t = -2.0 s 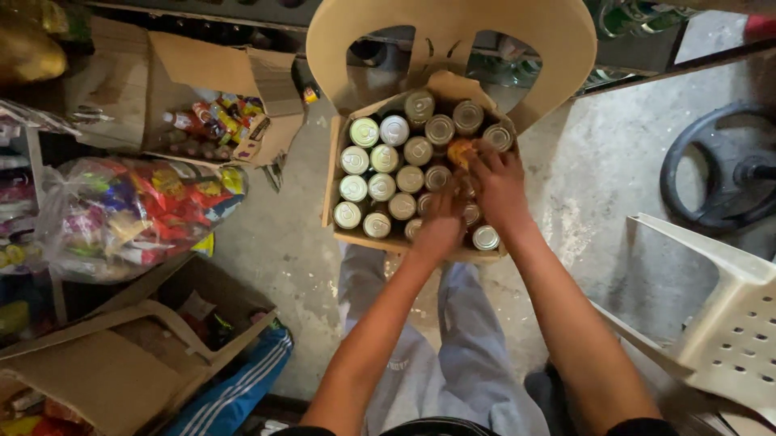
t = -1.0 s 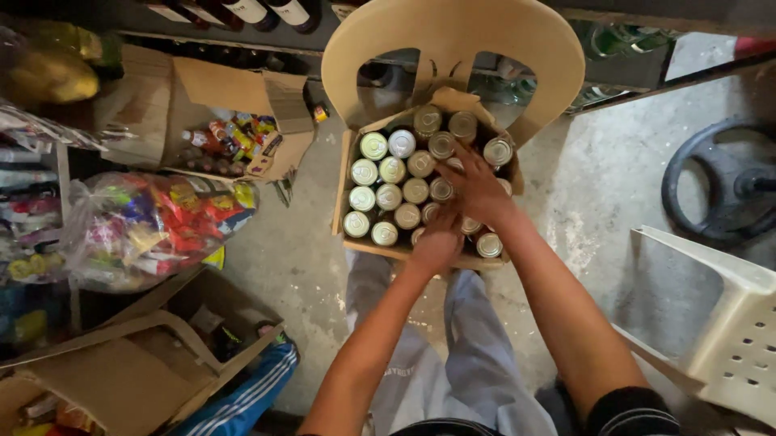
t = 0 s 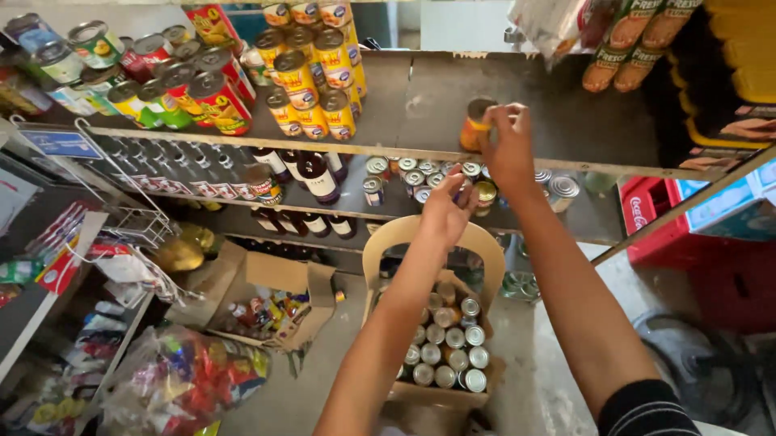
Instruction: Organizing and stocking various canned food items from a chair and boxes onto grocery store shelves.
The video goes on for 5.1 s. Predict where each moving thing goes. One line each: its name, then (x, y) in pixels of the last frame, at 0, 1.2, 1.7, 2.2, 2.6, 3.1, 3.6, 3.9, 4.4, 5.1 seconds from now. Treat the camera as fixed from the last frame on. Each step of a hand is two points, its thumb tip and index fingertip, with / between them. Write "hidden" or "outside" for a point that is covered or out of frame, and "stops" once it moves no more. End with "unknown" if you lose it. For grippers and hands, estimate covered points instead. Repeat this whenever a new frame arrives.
yellow-label can: (478, 124) (382, 325) (365, 319) (372, 318) (361, 337) (361, 337) (361, 337) hidden hidden hidden
yellow-label can: (333, 57) (333, 57) (333, 57) (333, 57) (333, 57) (333, 57) (333, 57) (306, 49) (309, 8) (467, 86)
yellow-label can: (338, 115) (338, 115) (338, 115) (338, 115) (338, 115) (338, 115) (338, 115) (338, 115) (368, 64) (486, 93)
left hand: (457, 178)/(458, 165) (384, 350)/(391, 335) (380, 369)/(385, 337) (386, 367)/(385, 334) (383, 364)/(381, 334) (373, 297)/(365, 265) (306, 163)/(281, 116) (265, 79)/(208, 18) (294, 27)/outside (480, 110)/(467, 52)
right hand: (481, 136)/(488, 117) (395, 336)/(419, 319) (392, 343)/(405, 322) (399, 343)/(405, 325) (406, 351)/(410, 334) (380, 294)/(374, 273) (335, 161)/(328, 133) (308, 100)/(325, 63) (357, 85)/(394, 51) (494, 100)/(540, 51)

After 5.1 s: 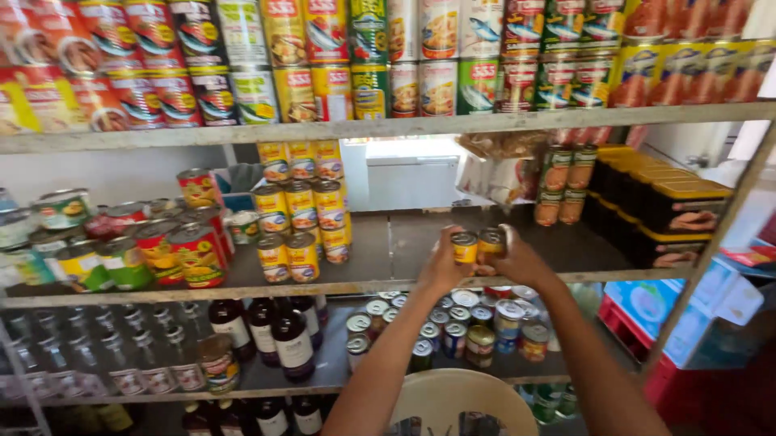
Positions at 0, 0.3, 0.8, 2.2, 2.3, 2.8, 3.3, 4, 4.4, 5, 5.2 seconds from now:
yellow-label can: (464, 248) (413, 256) stops
yellow-label can: (491, 246) (443, 257) stops
yellow-label can: (330, 203) (330, 203) (308, 203) (381, 253) (378, 256) (414, 245) stops
yellow-label can: hidden hidden (312, 198) (374, 262) (373, 264) (408, 251) stops
yellow-label can: (327, 159) (327, 159) (327, 159) (327, 159) (327, 159) (327, 159) (329, 159) (364, 241) (379, 241) (408, 244) (408, 244)
yellow-label can: hidden hidden hidden (296, 194) (296, 194) (296, 194) (296, 194) (296, 194) (296, 194) (296, 194) (317, 178)
left hand: (476, 264)/(458, 228) (377, 228)/(353, 192) (313, 218)/(300, 189) (396, 273)/(395, 233) (398, 268)/(395, 234) (354, 228)/(350, 201) (352, 173)/(337, 159) (390, 254)/(372, 224) (405, 253)/(385, 228) (369, 216)/(345, 190) (340, 194)/(325, 161)
right hand: (482, 257)/(501, 224) (390, 209)/(410, 178) (353, 205)/(384, 173) (408, 276)/(402, 226) (410, 273)/(403, 226) (343, 178)/(364, 146) (350, 162)/(369, 132) (378, 275)/(364, 219) (387, 277)/(375, 218) (370, 212)/(373, 183) (342, 190)/(348, 155)

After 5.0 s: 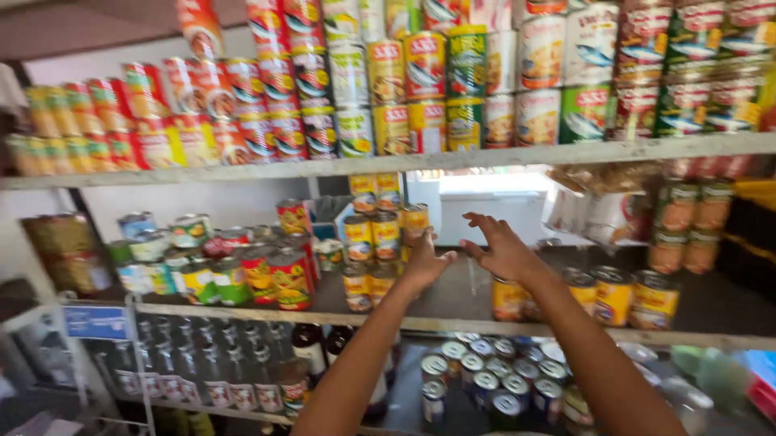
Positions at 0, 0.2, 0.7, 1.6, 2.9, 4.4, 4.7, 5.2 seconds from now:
yellow-label can: (415, 222) (419, 215) (421, 214) (429, 250) stops
yellow-label can: (363, 191) (363, 191) (363, 191) (363, 191) (343, 166) (403, 260) (415, 268) (413, 254)
yellow-label can: (388, 190) (388, 190) (388, 190) (388, 190) (376, 172) (417, 253) (425, 259) (431, 251)
left hand: (454, 255)/(429, 227) (424, 231)/(411, 198) (437, 221)/(407, 197) (445, 243)/(424, 215) (386, 176)/(371, 163) (436, 286)/(418, 252) (444, 292)/(408, 256) (390, 242)/(356, 203)
right hand: (459, 251)/(462, 221) (427, 227)/(435, 193) (436, 218)/(447, 193) (460, 269)/(442, 224) (396, 189)/(429, 157) (444, 288)/(426, 239) (456, 293)/(431, 242) (398, 239)/(401, 202)

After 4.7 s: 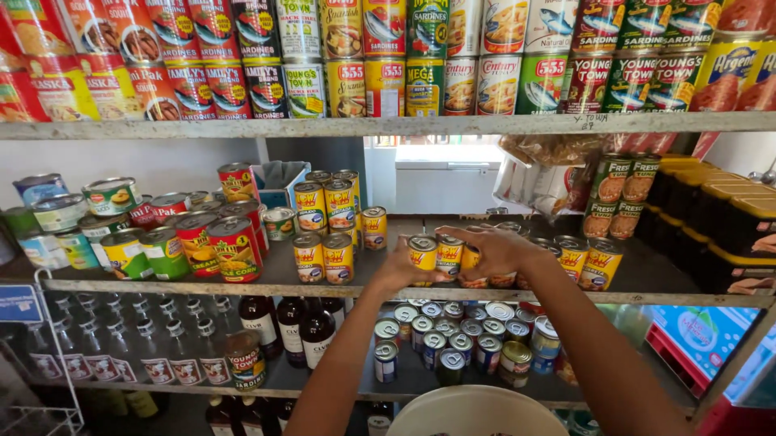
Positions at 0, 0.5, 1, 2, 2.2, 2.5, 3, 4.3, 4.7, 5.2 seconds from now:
yellow-label can: (310, 205) (310, 205) (332, 188) (379, 244) (391, 246) (391, 246) (391, 246) hidden hidden hidden
yellow-label can: (339, 203) (353, 196) (364, 189) (413, 237) (421, 240) (421, 240) (421, 240) hidden hidden hidden
yellow-label can: hidden hidden hidden (327, 178) (327, 178) (341, 177) (358, 152) (388, 239) (392, 217) (490, 298)
yellow-label can: hidden hidden hidden (353, 177) (353, 177) (364, 174) (389, 150) (438, 237) (416, 203) (493, 341)
left hand: (443, 278)/(400, 236) (387, 225)/(349, 179) (349, 198)/(323, 175) (390, 250)/(371, 211) (373, 206)/(347, 177) (366, 188)/(327, 159) (380, 174)/(357, 144) (397, 259)/(383, 221) (407, 241)/(383, 199) (502, 339)/(457, 297)
right hand: (463, 283)/(436, 227) (399, 222)/(401, 179) (354, 198)/(377, 164) (420, 242)/(404, 204) (400, 196)/(403, 170) (369, 182)/(384, 151) (387, 172)/(406, 139) (418, 223)/(420, 206) (403, 246)/(404, 187) (476, 353)/(470, 300)

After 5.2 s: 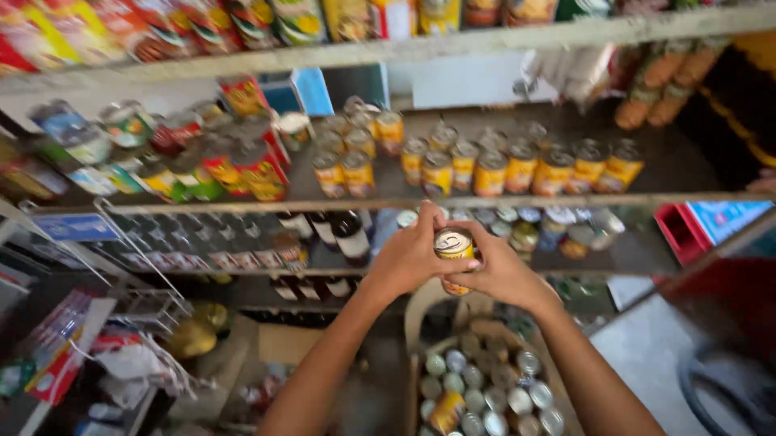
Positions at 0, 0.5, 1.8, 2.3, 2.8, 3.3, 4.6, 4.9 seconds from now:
orange-yellow can: hidden hidden (481, 348) (481, 348) (491, 344) (523, 331) (550, 346) (546, 351)
yellow-label can: (446, 412) hidden (464, 388) (472, 376) hidden hidden hidden hidden
yellow-label can: (457, 279) (540, 377) (506, 390) (502, 393) (513, 396) (514, 375) stops
orange-yellow can: hidden hidden hidden hidden hidden (497, 344) (500, 339) (470, 374)
left hand: (475, 266)/(437, 223) (478, 426)/(462, 394) (471, 404)/(453, 372) (481, 393)/(461, 358) (489, 362)/(489, 338) (502, 361)/(501, 326) (506, 356)/(504, 329) (505, 356)/(511, 329)
right hand: (450, 276)/(452, 223) (524, 398)/(533, 367) (500, 403)/(506, 376) (496, 408)/(498, 378) (503, 408)/(505, 381) (521, 344)/(529, 322) (550, 359)/(568, 344) (544, 364)/(562, 349)

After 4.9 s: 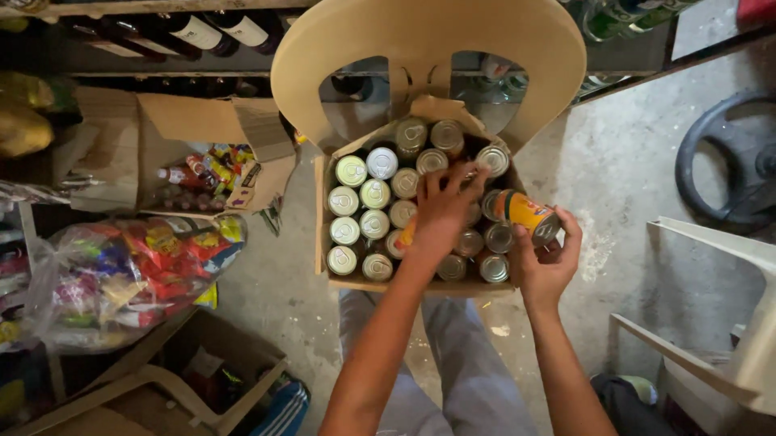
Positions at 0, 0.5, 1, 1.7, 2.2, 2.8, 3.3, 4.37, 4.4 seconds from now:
orange-yellow can: (530, 217) (454, 213) (451, 213) (441, 216) (428, 210) stops
orange-yellow can: (409, 233) (435, 243) (414, 209) (408, 213) (344, 291) hidden hidden (398, 200) (397, 200)
yellow-label can: hidden hidden hidden hidden hidden outside hidden (467, 228) (465, 225)
left hand: (467, 210)/(486, 172) (446, 247)/(420, 216) (423, 228)/(397, 196) (427, 237)/(392, 203) unknown
right hand: (521, 230)/(559, 210) (449, 227)/(474, 198) (438, 218)/(458, 185) (443, 241)/(442, 214) outside outside outside (453, 239)/(488, 212) (455, 238)/(489, 208)

